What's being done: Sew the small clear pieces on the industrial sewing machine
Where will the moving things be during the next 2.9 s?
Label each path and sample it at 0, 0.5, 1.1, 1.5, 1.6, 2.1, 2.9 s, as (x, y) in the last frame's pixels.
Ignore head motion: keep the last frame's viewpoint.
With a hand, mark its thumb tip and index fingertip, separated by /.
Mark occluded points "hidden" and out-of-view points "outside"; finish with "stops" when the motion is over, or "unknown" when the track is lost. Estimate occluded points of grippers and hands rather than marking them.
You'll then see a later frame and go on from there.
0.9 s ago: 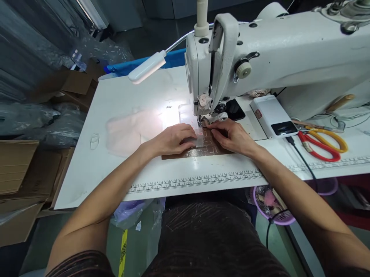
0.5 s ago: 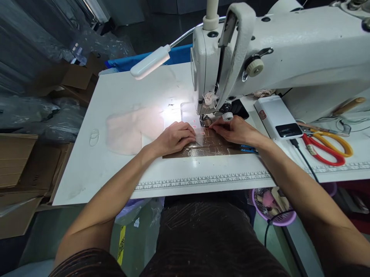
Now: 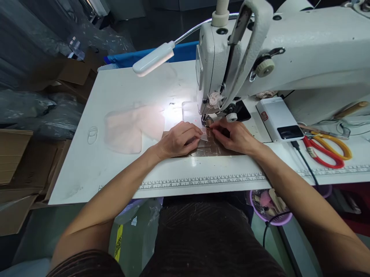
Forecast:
small clear plastic piece: (203, 137) (202, 137) (203, 135) (202, 133) (202, 133) (201, 132) (196, 130)
left hand: (199, 140)/(199, 141) (199, 143)/(200, 144) (199, 148)/(199, 148) (196, 149)/(201, 145) (197, 148)/(201, 142) (197, 145)/(202, 135) (198, 142)/(201, 125)
right hand: (213, 133)/(208, 131) (212, 137)/(202, 131) (213, 139)/(202, 138) (211, 138)/(201, 135) (210, 137)/(201, 132) (210, 138)/(200, 133) (218, 114)/(217, 125)

